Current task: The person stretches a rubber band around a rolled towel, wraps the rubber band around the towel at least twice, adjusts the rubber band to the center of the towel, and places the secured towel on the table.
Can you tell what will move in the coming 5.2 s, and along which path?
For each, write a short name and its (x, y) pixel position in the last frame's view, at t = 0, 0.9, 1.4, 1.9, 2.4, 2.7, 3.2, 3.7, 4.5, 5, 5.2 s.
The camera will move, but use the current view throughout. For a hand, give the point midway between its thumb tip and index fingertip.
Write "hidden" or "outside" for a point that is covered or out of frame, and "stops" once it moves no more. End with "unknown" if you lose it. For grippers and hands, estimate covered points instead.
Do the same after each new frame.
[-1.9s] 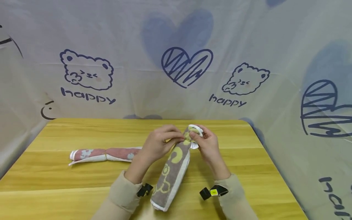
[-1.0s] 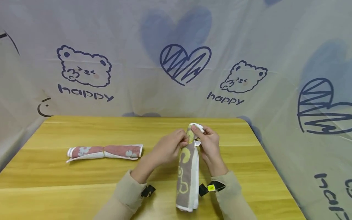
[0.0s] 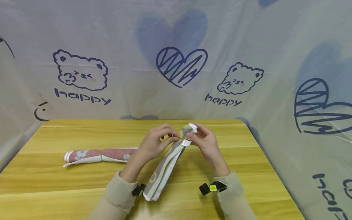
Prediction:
rolled mauve towel with yellow pattern: (171, 160) (172, 157) (174, 159) (182, 160) (177, 158) (176, 157) (176, 157) (176, 158) (182, 162) (176, 162) (179, 161)
yellow rubber band: (182, 139) (183, 137) (185, 140) (188, 144) (184, 139) (183, 138) (185, 139) (184, 140) (187, 141) (185, 144) (185, 143)
left hand: (178, 137) (178, 135) (180, 138) (184, 142) (178, 139) (178, 137) (180, 136) (179, 138) (182, 140) stops

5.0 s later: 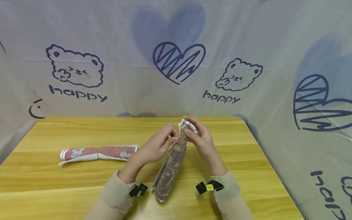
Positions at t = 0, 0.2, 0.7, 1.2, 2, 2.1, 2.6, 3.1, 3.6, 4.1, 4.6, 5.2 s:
rolled mauve towel with yellow pattern: (174, 160) (177, 159) (175, 162) (173, 158) (176, 157) (176, 157) (180, 159) (175, 160) (176, 158) (176, 159) (174, 158) (182, 157)

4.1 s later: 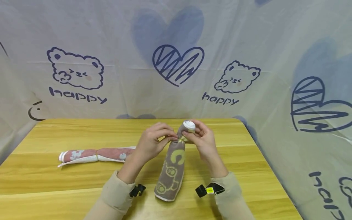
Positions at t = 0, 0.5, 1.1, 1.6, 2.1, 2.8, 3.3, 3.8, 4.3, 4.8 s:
left hand: (175, 136) (176, 135) (181, 142) (175, 139) (175, 136) (175, 137) (177, 138) (179, 140) (179, 138) (181, 142)

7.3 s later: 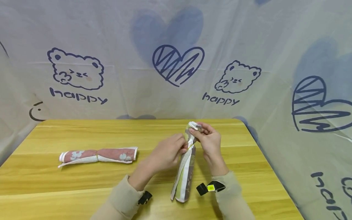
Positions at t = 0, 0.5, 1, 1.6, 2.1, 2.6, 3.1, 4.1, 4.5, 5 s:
rolled mauve towel with yellow pattern: (186, 160) (176, 159) (176, 157) (178, 153) (177, 155) (183, 158) (173, 155) (175, 154) (176, 152) (181, 153)
yellow rubber band: (190, 147) (183, 145) (182, 143) (184, 143) (184, 144) (188, 145) (180, 141) (180, 140) (182, 139) (185, 139)
left hand: (184, 147) (177, 142) (176, 139) (179, 140) (179, 141) (183, 145) (175, 139) (175, 137) (176, 136) (181, 140)

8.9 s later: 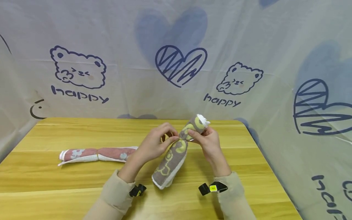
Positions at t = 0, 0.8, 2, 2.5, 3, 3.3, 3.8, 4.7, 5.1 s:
rolled mauve towel with yellow pattern: (178, 152) (179, 153) (190, 158) (179, 151) (180, 150) (181, 150) (183, 147) (184, 151) (182, 148)
yellow rubber band: (182, 139) (185, 142) (192, 146) (181, 141) (184, 142) (186, 142) (185, 143) (186, 144) (183, 141)
left hand: (178, 137) (180, 139) (186, 151) (176, 140) (179, 140) (181, 140) (180, 139) (181, 142) (178, 137)

